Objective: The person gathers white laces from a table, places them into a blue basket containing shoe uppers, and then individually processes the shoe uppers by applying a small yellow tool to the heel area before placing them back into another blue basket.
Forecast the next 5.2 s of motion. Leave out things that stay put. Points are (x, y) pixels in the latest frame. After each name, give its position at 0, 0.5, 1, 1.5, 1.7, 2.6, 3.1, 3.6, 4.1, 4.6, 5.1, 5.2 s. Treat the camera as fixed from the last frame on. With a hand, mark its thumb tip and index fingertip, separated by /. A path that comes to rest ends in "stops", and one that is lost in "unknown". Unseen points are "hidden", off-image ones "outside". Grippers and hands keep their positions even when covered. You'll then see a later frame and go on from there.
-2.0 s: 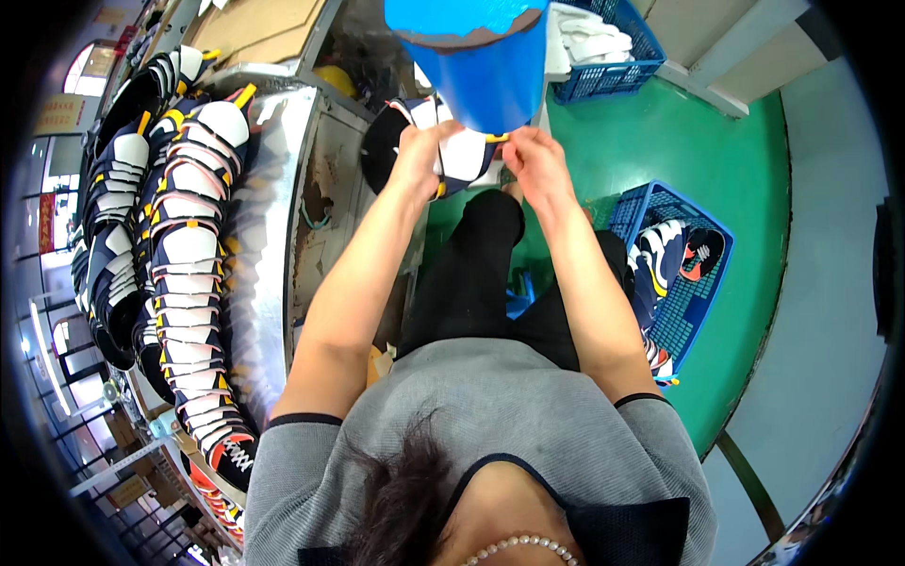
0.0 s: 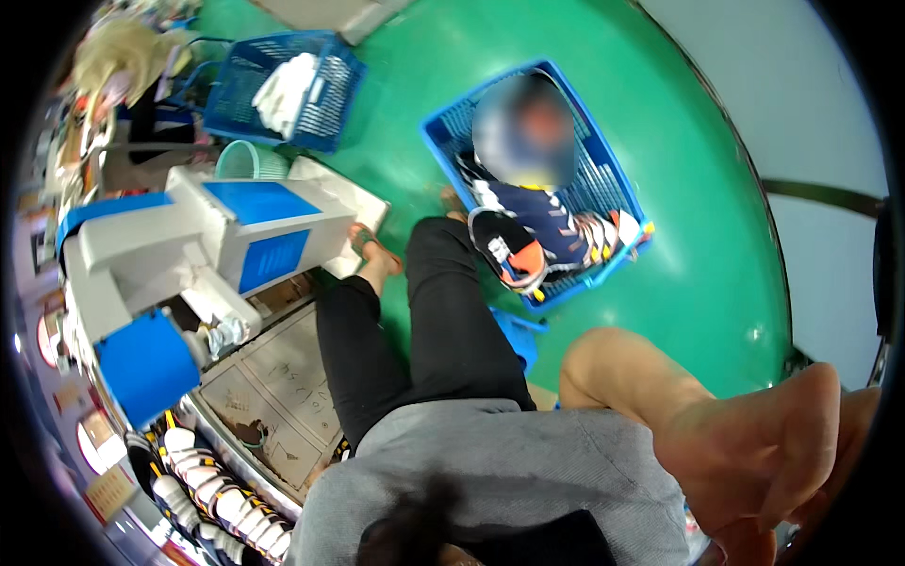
stack of nested shoe uppers: (530, 209) (530, 209) (530, 209) (530, 209) (530, 209) (498, 212) (519, 210) (525, 229) (530, 239) (487, 183) (367, 363) (367, 359)
black shoe upper with orange lining: (509, 250) (517, 272) (461, 185) (400, 120) (419, 100) (506, 153) (495, 157) (480, 179) (491, 193) (377, 163) (327, 390) (330, 388)
black shoe upper with orange lining: hidden hidden hidden (556, 134) (562, 125) (537, 140) hidden hidden hidden hidden hidden hidden
left hand: (323, 436)/(325, 436) (500, 240)/(500, 224) (496, 198)/(509, 183) (436, 132)/(455, 113) (458, 118)/(472, 101) (482, 164)/(497, 156) (478, 182)/(488, 169) (482, 201)/(491, 184) (493, 212)/(495, 196) (453, 183)/(435, 156) (328, 366)/(349, 364) (330, 366)/(348, 358)

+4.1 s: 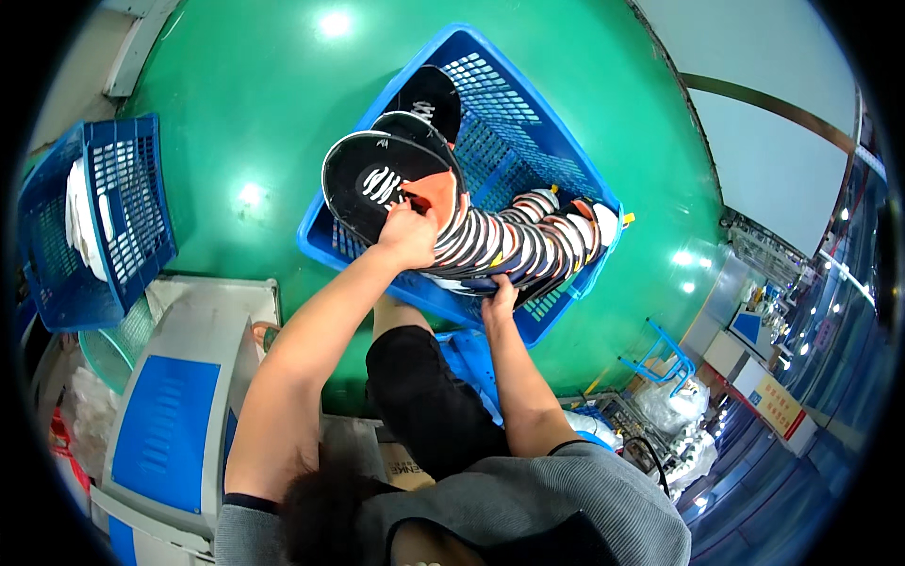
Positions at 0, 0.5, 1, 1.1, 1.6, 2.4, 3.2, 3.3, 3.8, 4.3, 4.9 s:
stack of nested shoe uppers: (474, 241) (432, 262) (420, 512) (408, 499) (385, 469) (442, 540) (442, 540) (442, 540) (442, 540) (442, 540) (423, 527)
black shoe upper with orange lining: (387, 184) (247, 365) outside outside (382, 502) outside outside outside outside outside outside
left hand: (429, 252)/(421, 226) (430, 371)/(368, 342) outside/(429, 550) (413, 559)/(416, 539) (385, 500)/(386, 477) outside outside outside outside outside outside
right hand: (494, 274)/(505, 267) (500, 275)/(490, 257) (336, 482)/(340, 451) (333, 466)/(347, 412) (350, 469)/(345, 433) outside outside outside outside outside (388, 505)/(358, 486)

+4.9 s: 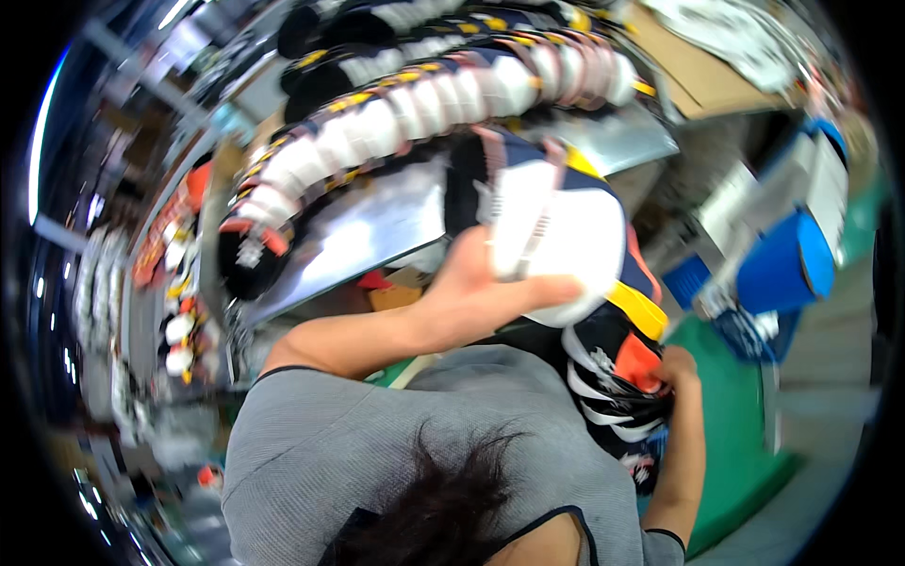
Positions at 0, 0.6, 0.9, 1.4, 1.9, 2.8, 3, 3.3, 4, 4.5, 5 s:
stack of nested shoe uppers: (619, 379) (640, 367) (630, 354) (641, 402) stops
black shoe upper with orange lining: (495, 191) (242, 234) (240, 249) (240, 249) (240, 249) (240, 249) (240, 249) hidden hidden hidden hidden
black and white shoe upper: hidden hidden hidden (636, 288) (688, 242) (651, 269) (647, 288) (670, 239) (698, 253) (652, 285) (669, 230)
small bunch of shoe uppers: hidden hidden hidden (677, 339) (661, 331) (678, 337) (678, 328) (671, 338) (687, 329) (679, 332) (702, 269)
left hand: (572, 287)/(573, 244) (265, 190)/(262, 197) (391, 251)/(385, 222) (669, 326)/(671, 319) (703, 279)/(698, 281) (667, 270)/(662, 278) (676, 318)/(675, 312) (692, 277)/(690, 268) (705, 267)/(705, 269) (669, 310)/(663, 293) (691, 284)/(694, 259)
right hand: (643, 375)/(656, 370) (676, 361)/(695, 346) (671, 347)/(698, 341) (704, 335)/(715, 334) (694, 310)/(706, 309) (733, 346)/(720, 346) (709, 325)/(699, 323) (702, 324)/(706, 324) (720, 305)/(712, 305) (722, 334)/(705, 337) (716, 306)/(711, 308)

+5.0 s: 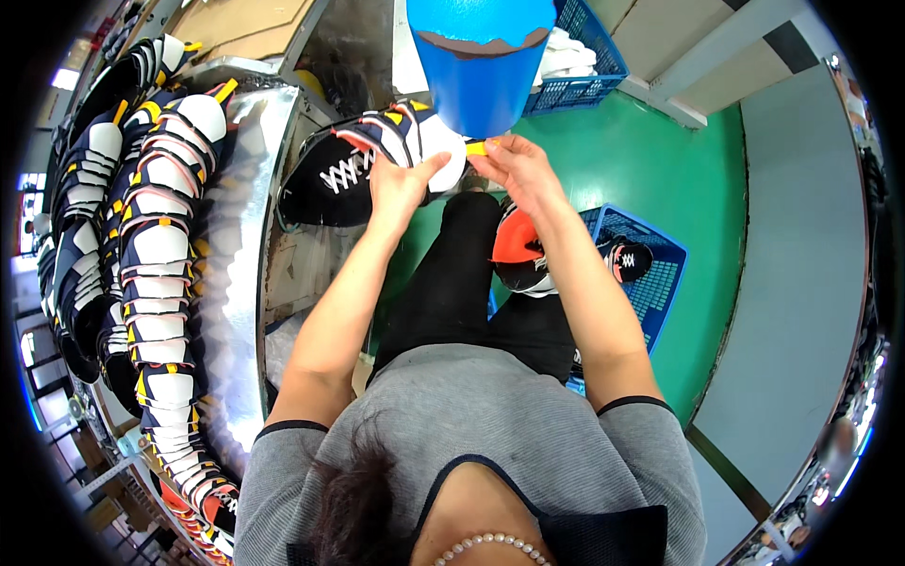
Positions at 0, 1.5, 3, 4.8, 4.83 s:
black and white shoe upper: (346, 173) (201, 215) (192, 218) stops
small bunch of shoe uppers: (424, 144) (212, 142) (209, 132) stops
small bunch of shoe uppers: hidden hidden (407, 149) (390, 177) (389, 171)
left hand: (441, 157)/(421, 134) (236, 134)/(208, 141) (455, 144)/(457, 143) (453, 173)/(449, 158) (451, 167)/(446, 152)
right hand: (488, 140)/(488, 144) (545, 227)/(545, 211) (465, 159)/(485, 152) (486, 155)/(487, 160) (486, 151)/(487, 155)

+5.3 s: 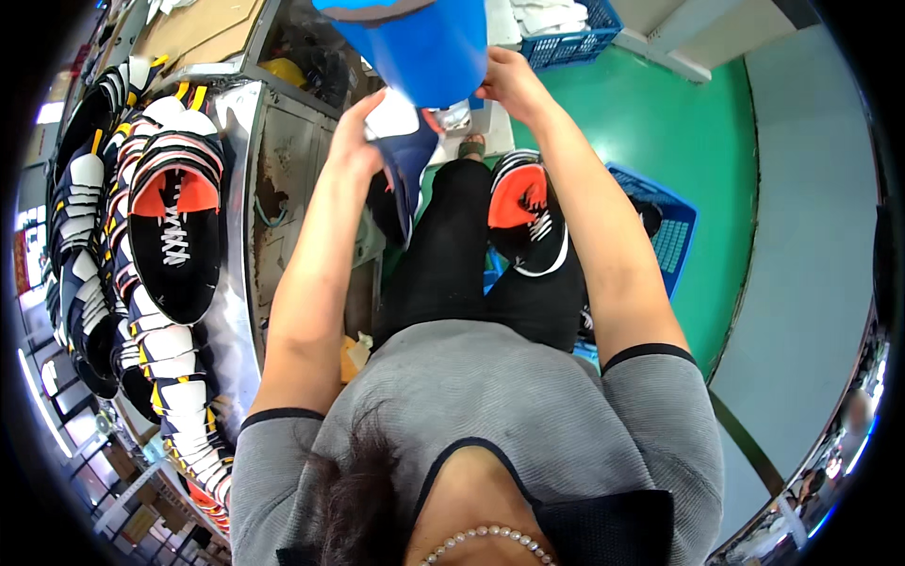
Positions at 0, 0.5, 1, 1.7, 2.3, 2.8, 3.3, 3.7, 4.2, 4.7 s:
stack of nested shoe uppers: (527, 212) (525, 214) (521, 228) (513, 225) (505, 221) stops
small bunch of shoe uppers: (399, 156) (189, 308) (198, 243) (230, 281) stops
black and white shoe upper: hidden hidden hidden (403, 205) (347, 204) (386, 138) (410, 249) (360, 193) (345, 158) (347, 307)
black and white shoe upper: hidden hidden hidden hidden (512, 212) (484, 176) (503, 175) (418, 149) (412, 126) (391, 223)
left hand: (382, 97)/(405, 95) (180, 270)/(172, 262) (202, 191)/(178, 189) (428, 186)/(440, 173) (418, 158)/(428, 149) (421, 111)/(431, 105) (443, 191)/(455, 183) (424, 146)/(417, 130) (416, 118)/(412, 106) (370, 229)/(375, 205)
right hand: (472, 61)/(470, 69) (516, 176)/(516, 169) (560, 188)/(572, 166) (460, 204)/(509, 148) (503, 153)/(510, 144) (463, 103)/(463, 110) (547, 115)/(538, 116) (464, 115)/(461, 118) (471, 103)/(474, 108) (495, 140)/(494, 142)

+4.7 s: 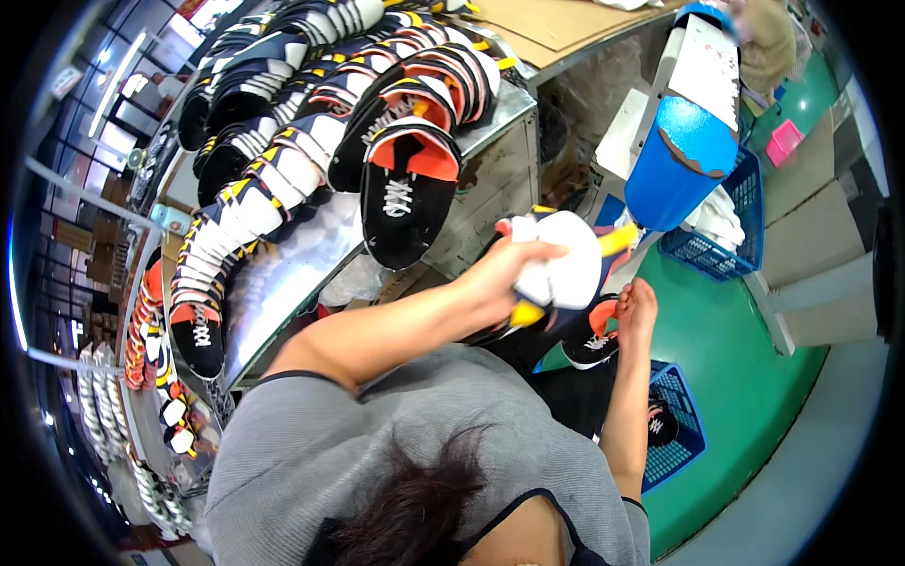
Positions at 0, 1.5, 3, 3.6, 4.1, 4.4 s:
stack of nested shoe uppers: (594, 337) (594, 337) (594, 337) (594, 337) (590, 328) (634, 330)
small bunch of shoe uppers: (445, 85) (445, 85) (457, 58) (466, 76) hidden hidden
small bunch of shoe uppers: (406, 191) (413, 150) (409, 97) (424, 110) hidden hidden
black and white shoe upper: (526, 276) (297, 217) (359, 151) (367, 161) stops
black and white shoe upper: (568, 262) (369, 197) (389, 122) hidden hidden hidden
left hand: (560, 253)/(564, 244) (384, 220)/(366, 186) (438, 135)/(403, 114) (512, 284)/(518, 270) (612, 286)/(615, 306) (632, 323)/(634, 323)
right hand: (635, 277)/(633, 278) (447, 181)/(442, 174) (452, 121)/(496, 80) (642, 278)/(638, 275) (621, 305)/(630, 304) (669, 323)/(685, 318)

